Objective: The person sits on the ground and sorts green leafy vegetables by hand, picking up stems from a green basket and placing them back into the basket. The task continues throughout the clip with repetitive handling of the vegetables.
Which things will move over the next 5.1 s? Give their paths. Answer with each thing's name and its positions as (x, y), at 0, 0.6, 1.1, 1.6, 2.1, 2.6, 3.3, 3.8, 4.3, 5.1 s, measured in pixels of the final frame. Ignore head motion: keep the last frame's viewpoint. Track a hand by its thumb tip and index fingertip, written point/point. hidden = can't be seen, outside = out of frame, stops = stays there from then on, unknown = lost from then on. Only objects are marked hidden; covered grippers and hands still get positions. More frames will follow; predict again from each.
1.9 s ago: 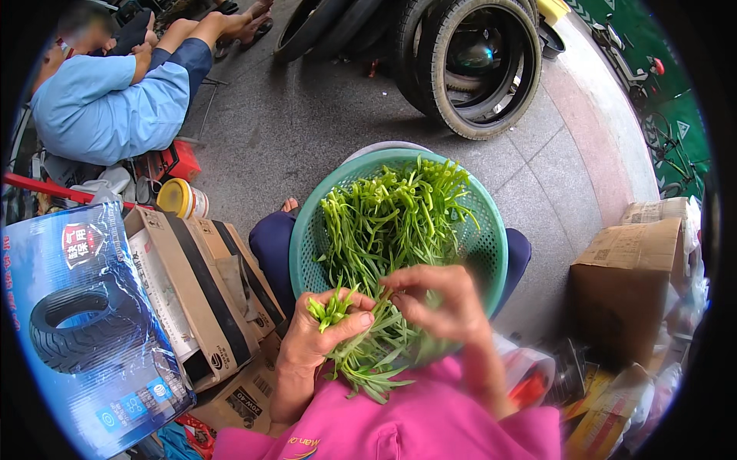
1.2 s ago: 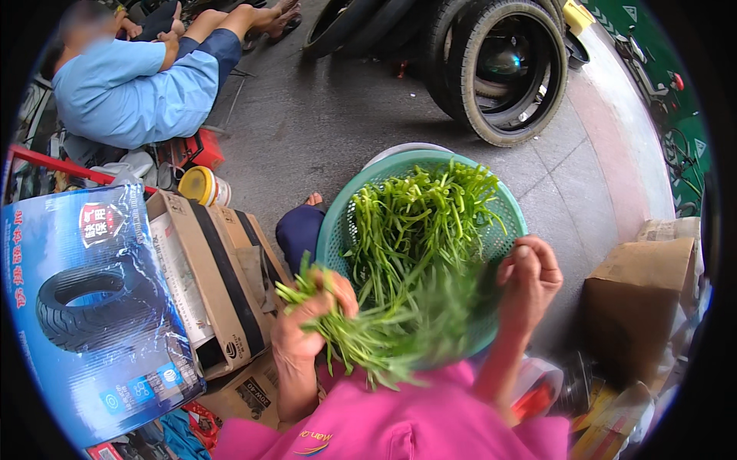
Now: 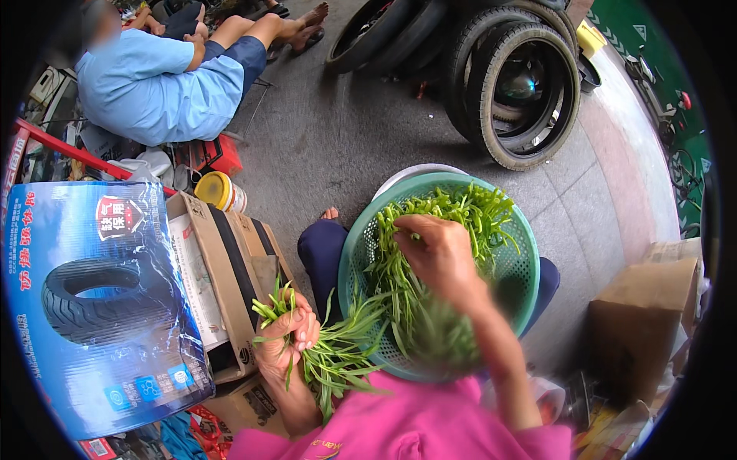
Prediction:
bunch of leafy green stems: (325, 345) (394, 343) (386, 347) (376, 346) (335, 306) (303, 284) (296, 297) (360, 320) (368, 320) (392, 321)
left hand: (297, 312)/(301, 308) (416, 322)/(412, 304) (406, 325)/(407, 311) (359, 317)/(374, 307) (266, 265)/(275, 254) (229, 250)/(237, 242) (208, 268)/(221, 265) (389, 306)/(383, 291) (391, 309)/(383, 292) (413, 310)/(410, 293)
right hand: (401, 234)/(398, 221) (445, 261)/(437, 251) (429, 315)/(426, 293) (517, 260)/(512, 253) (509, 275)/(514, 267) (392, 293)/(413, 298) (408, 299)/(419, 312) (401, 345)/(414, 345) (435, 342)/(437, 333) (424, 285)/(421, 280)

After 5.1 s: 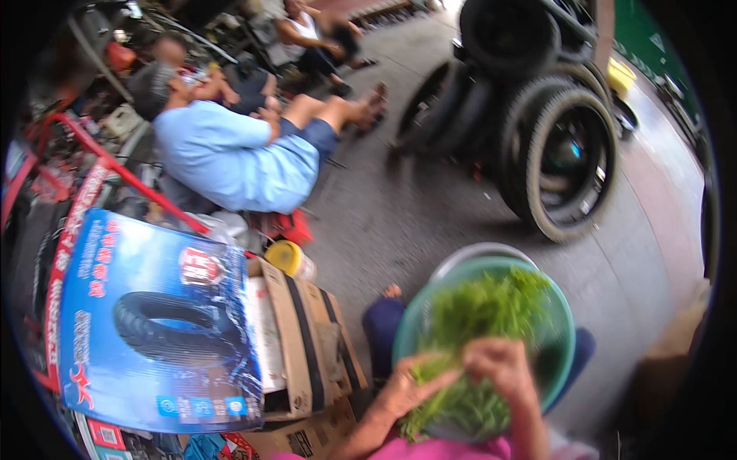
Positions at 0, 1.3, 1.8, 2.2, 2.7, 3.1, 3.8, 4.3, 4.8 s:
bunch of leafy green stems: (435, 385) (459, 391) (407, 371) (416, 373) (419, 371) (424, 378) (436, 397) (436, 406) (424, 410)
left hand: (455, 377)/(454, 363) (458, 401)/(464, 387) (393, 331)/(401, 325) (399, 339)/(404, 327) (401, 360)/(409, 344) (407, 372)/(415, 359) (442, 376)/(444, 366) (448, 399)/(448, 393) (408, 382)/(420, 379)
right hand: (466, 356)/(465, 352) (518, 360)/(516, 361) (536, 359)/(538, 353) (501, 377)/(504, 374) (452, 386)/(455, 375) (456, 386)/(458, 383) (487, 367)/(482, 362) (472, 395)/(471, 398) (518, 368)/(521, 366)

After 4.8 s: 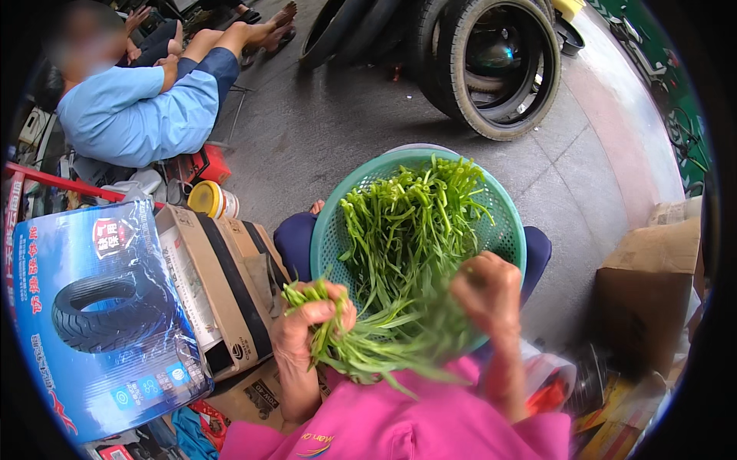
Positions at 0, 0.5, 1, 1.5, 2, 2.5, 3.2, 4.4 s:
bunch of leafy green stems: (351, 339) (356, 313) (370, 334) (304, 133) hidden hidden hidden hidden
bunch of leafy green stems: hidden hidden hidden hidden hidden (373, 273) (405, 289) (394, 294)
left hand: (323, 308)/(338, 302) (291, 267)/(307, 260) (384, 331)/(388, 303) (302, 99)/(293, 95) (345, 124)/(346, 127) (346, 232)/(348, 226) (407, 299)/(397, 269) (392, 302)/(404, 264)
right hand: (460, 275)/(463, 272) (485, 258)/(457, 268) (394, 278)/(383, 257) (393, 310)/(398, 299) (362, 268)/(374, 270) (378, 244)/(386, 247) (412, 263)/(408, 261) (427, 237)/(426, 235)

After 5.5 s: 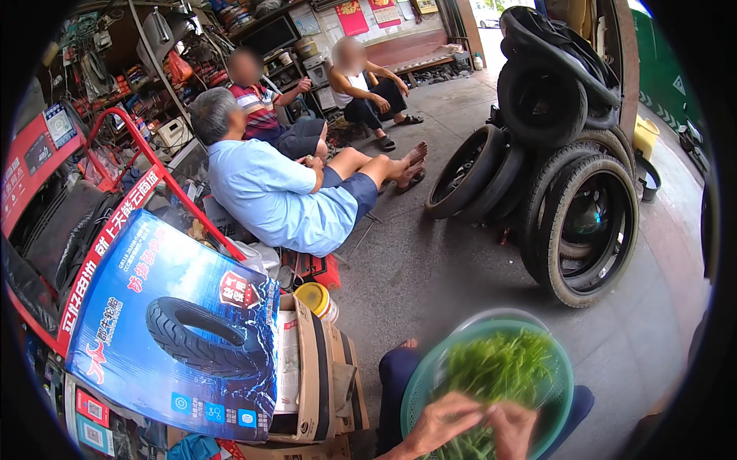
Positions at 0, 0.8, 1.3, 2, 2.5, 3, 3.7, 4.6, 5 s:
bunch of leafy green stems: (478, 423) (400, 419) (423, 415) (428, 393) (435, 393) (437, 402) (437, 390) (445, 445) (455, 450)
left hand: (474, 416)/(478, 406) (421, 399)/(423, 390) (426, 401)/(439, 394) (415, 370)/(427, 353) (419, 366)/(430, 352) (415, 369)/(419, 361) (379, 359)/(388, 348) (461, 424)/(464, 418) (471, 434)/(475, 425)
right hand: (489, 407)/(484, 405) (502, 431)/(501, 433) (535, 303)/(535, 302) (537, 318)/(532, 324) (445, 419)/(442, 415) (453, 420)/(444, 424) (500, 413)/(496, 407) (483, 432)/(484, 407) (478, 434)/(486, 424)

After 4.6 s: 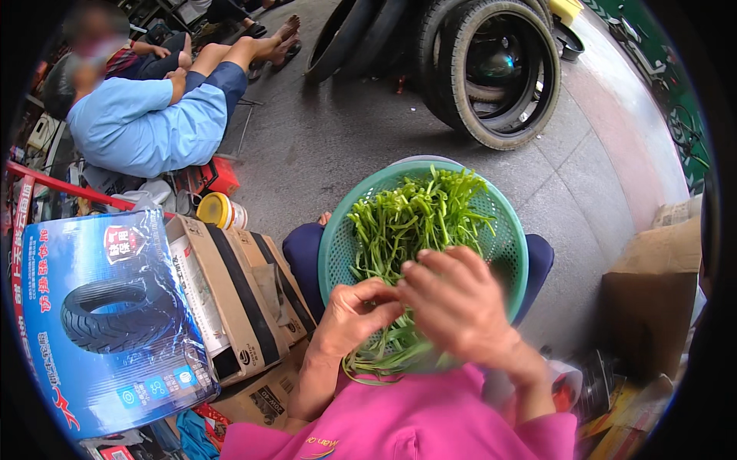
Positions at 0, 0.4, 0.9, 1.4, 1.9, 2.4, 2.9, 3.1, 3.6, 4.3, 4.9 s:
bunch of leafy green stems: (386, 339) (403, 340) (404, 337) (396, 314) (384, 311) (353, 300) (391, 291) (407, 301) (420, 307) (357, 299) (367, 275)
left hand: (396, 305)/(398, 297) (415, 314)/(416, 303) (430, 292)/(434, 287) (404, 289)/(409, 267) (384, 294)/(384, 287) (351, 270)/(358, 254) (394, 273)/(395, 268) (404, 278)/(403, 272) (419, 287)/(424, 277) (298, 230)/(308, 220) (316, 237)/(333, 226)
right hand: (426, 312)/(415, 280) (422, 314)/(427, 300) (443, 285)/(445, 279) (414, 286)/(421, 276) (455, 313)/(461, 314) (480, 153)/(481, 155) (427, 261)/(422, 253) (428, 284)/(429, 280) (428, 290)/(444, 276) (487, 272)/(491, 262) (384, 297)/(382, 284)

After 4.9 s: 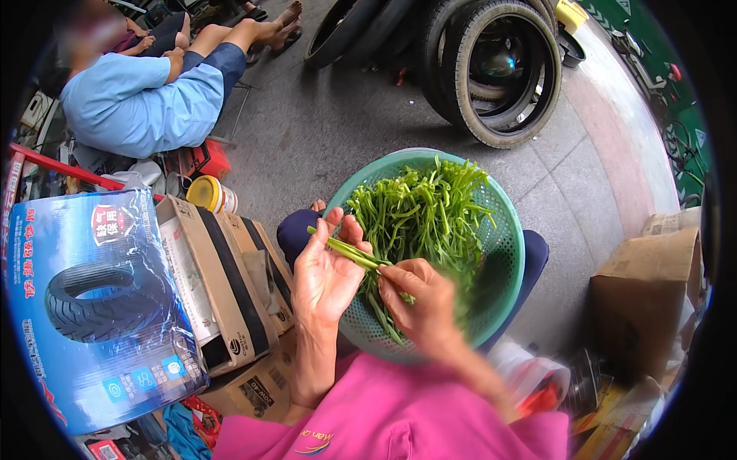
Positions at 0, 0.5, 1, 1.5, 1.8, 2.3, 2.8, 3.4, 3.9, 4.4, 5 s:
bunch of leafy green stems: (368, 262) (368, 307) (374, 318) (342, 313) (359, 291) (372, 278) (401, 276) (410, 305) (366, 283) (350, 271) (370, 318)
left hand: (317, 221)/(335, 211) (302, 276)/(343, 269) (359, 282)/(378, 268) (340, 267)/(338, 262) (377, 255)/(373, 246) (388, 262)/(382, 257) (403, 277)/(403, 264) (416, 299)/(422, 288) (323, 241)/(333, 243) (305, 239)/(323, 235) (379, 304)/(377, 293)
right hand: (384, 286)/(384, 271) (393, 307)/(392, 302) (376, 277)/(370, 268) (383, 254)/(393, 260) (387, 281)/(391, 284) (432, 262)/(436, 258) (457, 261)/(460, 247) (450, 293)/(450, 280) (496, 248)/(496, 237) (454, 266)/(454, 254) (391, 321)/(389, 311)

